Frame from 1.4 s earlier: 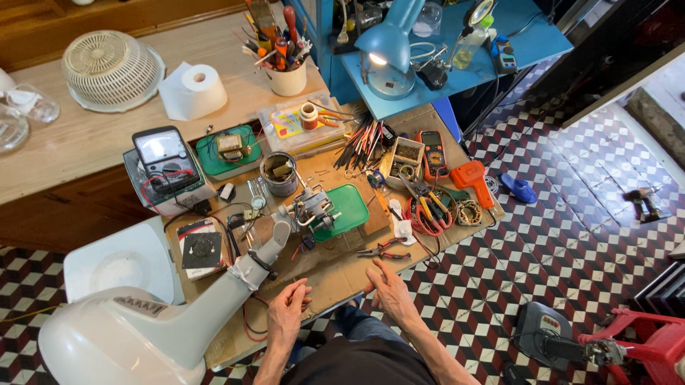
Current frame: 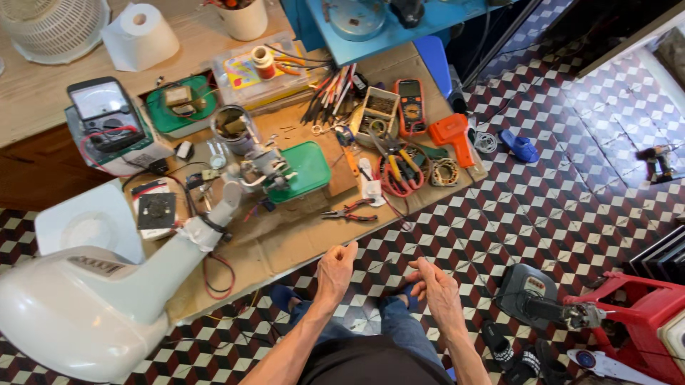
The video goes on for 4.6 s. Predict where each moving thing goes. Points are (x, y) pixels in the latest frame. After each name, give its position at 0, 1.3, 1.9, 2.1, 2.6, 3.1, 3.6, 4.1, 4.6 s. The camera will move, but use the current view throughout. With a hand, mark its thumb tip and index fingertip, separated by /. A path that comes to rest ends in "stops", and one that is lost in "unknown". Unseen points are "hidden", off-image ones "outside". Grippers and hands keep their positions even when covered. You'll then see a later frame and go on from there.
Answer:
left hand: (352, 246)/(346, 264) (428, 170)/(414, 167) (504, 47)/(498, 47) (504, 25)/(497, 24) (497, 18)/(491, 22) (503, 12)/(498, 14) (505, 15)/(501, 17) outside (512, 6)/(507, 10)
right hand: (423, 263)/(411, 267) (546, 127)/(528, 139) outside outside outside outside outside outside outside

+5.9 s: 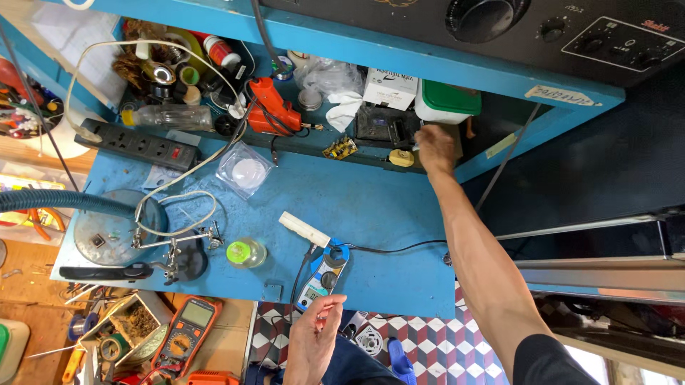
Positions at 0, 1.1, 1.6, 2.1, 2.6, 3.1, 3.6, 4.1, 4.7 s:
orange soldering gun with wrapped black cord: (272, 109) (272, 109) (271, 113) (376, 160) (431, 222) (428, 211) stops
clear plastic bottle with yellow cap: (168, 117) (168, 117) (168, 117) (168, 117) (168, 117) (168, 117) (174, 119) (253, 66) (271, 69)
left hand: (339, 308)/(342, 298) (287, 308)/(295, 300) (268, 292)/(276, 284) (289, 270)/(295, 261) (356, 267)/(362, 260) (321, 285)/(328, 276) (298, 303)/(297, 301) (276, 274)/(277, 267) (275, 270)/(276, 266)
right hand: (419, 133)/(420, 131) (300, 151)/(311, 123) (283, 118)/(294, 107) (381, 165)/(397, 162) (444, 211)/(445, 219) (386, 192)/(387, 181) (217, 132)/(208, 111) (259, 92)/(272, 61) (249, 115)/(254, 111)

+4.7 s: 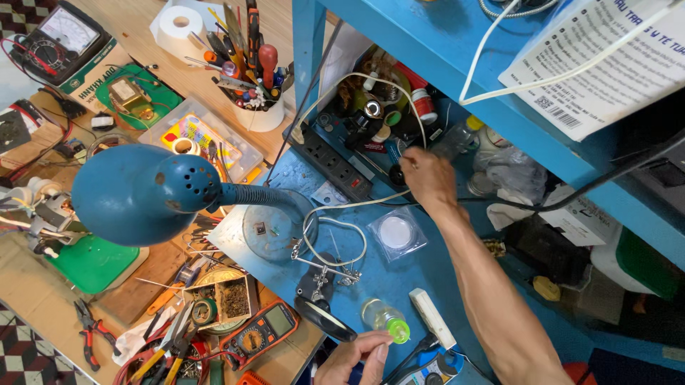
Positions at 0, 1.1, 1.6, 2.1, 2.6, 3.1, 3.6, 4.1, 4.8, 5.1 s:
red lighter: hidden hidden (417, 147) outside hidden hidden hidden outside (39, 207) outside
teal blue lighter: (394, 149) hidden (434, 148) outside outside hidden hidden outside outside (2, 235)
left hand: (381, 343)/(383, 339) (360, 354)/(360, 345) outside/(365, 384) outside outside unknown
right hand: (406, 164)/(410, 161) (378, 152)/(375, 141) (409, 158)/(412, 150) outside outside unknown

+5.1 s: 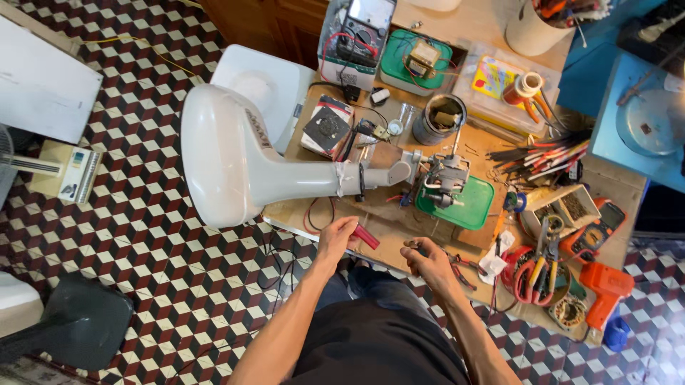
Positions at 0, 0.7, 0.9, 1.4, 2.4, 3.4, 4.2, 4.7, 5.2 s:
red lighter: (364, 235) (337, 161) (298, 76) stops
teal blue lighter: (415, 248) (340, 199) (337, 203) (285, 68) hidden hidden (358, 249) hidden hidden
small beige remote control: hidden outside outside outside outside (298, 233) (193, 300) (92, 297) outside
left hand: (354, 223)/(358, 221) (308, 138)/(310, 139) (303, 111)/(306, 107) outside outside (282, 232)/(293, 218) (181, 296)/(194, 282) (67, 293)/(96, 263) outside
right hand: (406, 251)/(406, 247) (327, 196)/(327, 204) (328, 200)/(329, 208) (277, 69)/(284, 69) (291, 13)/outside (378, 203)/(376, 201) (339, 235)/(342, 232) unknown

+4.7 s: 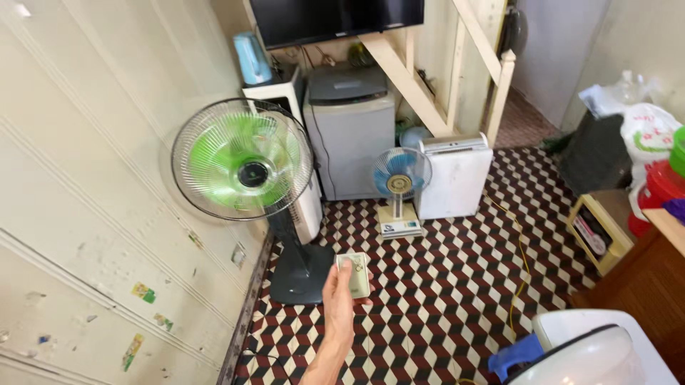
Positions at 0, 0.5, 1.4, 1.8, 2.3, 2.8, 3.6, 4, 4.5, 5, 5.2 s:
teal blue lighter: hidden hidden outside outside outside outside outside outside outside stops
small beige remote control: (354, 275) (374, 180) (488, 352) (498, 353) (513, 355) stops
left hand: (344, 262)/(359, 262) (365, 168)/(379, 173) (488, 353)/(484, 345) (585, 352)/(580, 353) (657, 352)/(656, 345) (652, 350)/(650, 346) (648, 368)/(646, 360) (653, 360)/(651, 351) (657, 358)/(650, 353) stops

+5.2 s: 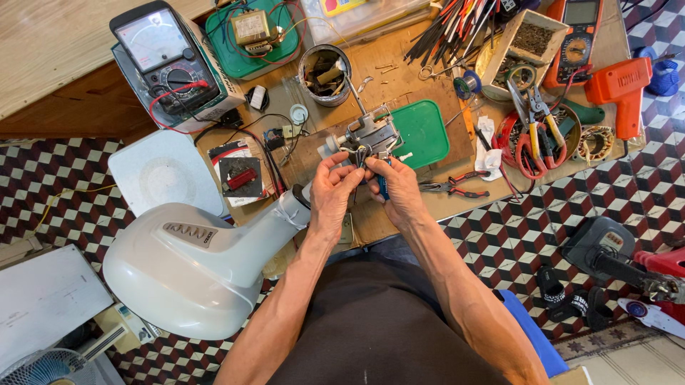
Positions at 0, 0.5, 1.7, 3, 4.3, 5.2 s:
left hand: (358, 172)/(345, 156) (355, 170)/(342, 153) (355, 173)/(342, 158) (353, 173)/(342, 159) (357, 178)/(354, 173) (358, 179)/(358, 175)
right hand: (371, 160)/(373, 165) (372, 158)/(372, 164) (384, 154)/(378, 171) stops

